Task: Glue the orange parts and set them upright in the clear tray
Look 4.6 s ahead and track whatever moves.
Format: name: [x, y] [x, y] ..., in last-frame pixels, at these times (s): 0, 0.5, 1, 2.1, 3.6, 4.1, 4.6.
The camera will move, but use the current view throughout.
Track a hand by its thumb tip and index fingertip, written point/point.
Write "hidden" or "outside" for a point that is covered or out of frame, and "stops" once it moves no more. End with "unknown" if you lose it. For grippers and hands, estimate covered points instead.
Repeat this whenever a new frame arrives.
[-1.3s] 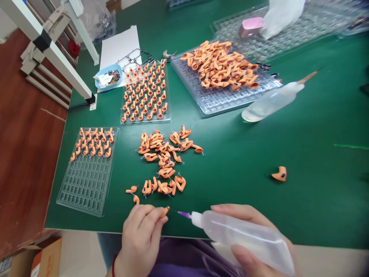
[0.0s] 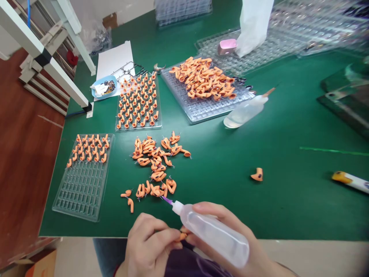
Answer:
clear glue bottle with purple tip: [212, 234] [214, 236] [213, 240] [212, 225] hidden [223, 221] [223, 220]
white wiping cloth: hidden hidden hidden [191, 228] hidden [196, 220] [196, 219]
small orange plastic part: [182, 236] [183, 237] [182, 239] hidden [72, 168] [76, 165] [76, 165]
left hand: [175, 238]/[181, 235] [176, 238]/[182, 236] [175, 238]/[183, 237] [180, 238]/[191, 238] [73, 172]/[79, 170] [119, 194]/[124, 196] [119, 195]/[126, 196]
right hand: [190, 235]/[190, 211] [189, 235]/[192, 214] [188, 236]/[188, 217] [188, 223]/[205, 205] unknown

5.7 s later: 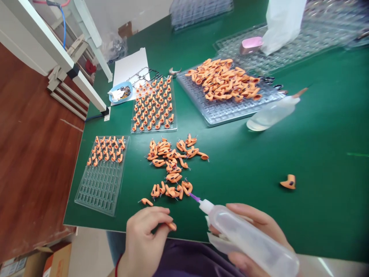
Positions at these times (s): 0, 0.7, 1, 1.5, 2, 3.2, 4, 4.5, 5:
clear glue bottle with purple tip: [248, 239] [235, 245] [234, 245] [237, 246] [227, 239] [262, 223] [270, 219] [254, 214] [272, 242]
white wiping cloth: [218, 239] hidden hidden hidden hidden [225, 235] [233, 212] [233, 219] [233, 226]
small orange plastic part: [172, 225] [173, 216] [174, 217] [174, 217] [194, 233] [197, 234] [188, 234] [171, 225] [179, 228]
left hand: [167, 216]/[174, 225] [164, 216]/[173, 216] [164, 216]/[173, 216] [164, 216]/[173, 217] [189, 227]/[194, 234] [186, 230]/[195, 235] [179, 229]/[188, 237] [162, 222]/[171, 227] [170, 225]/[179, 231]
right hand: [233, 248]/[226, 210] [226, 249]/[210, 221] [222, 245]/[208, 219] [228, 246]/[211, 219] [208, 234]/[206, 215] [219, 221]/[241, 196] [236, 212]/[267, 199] [235, 216]/[239, 194] [224, 231]/[238, 210]

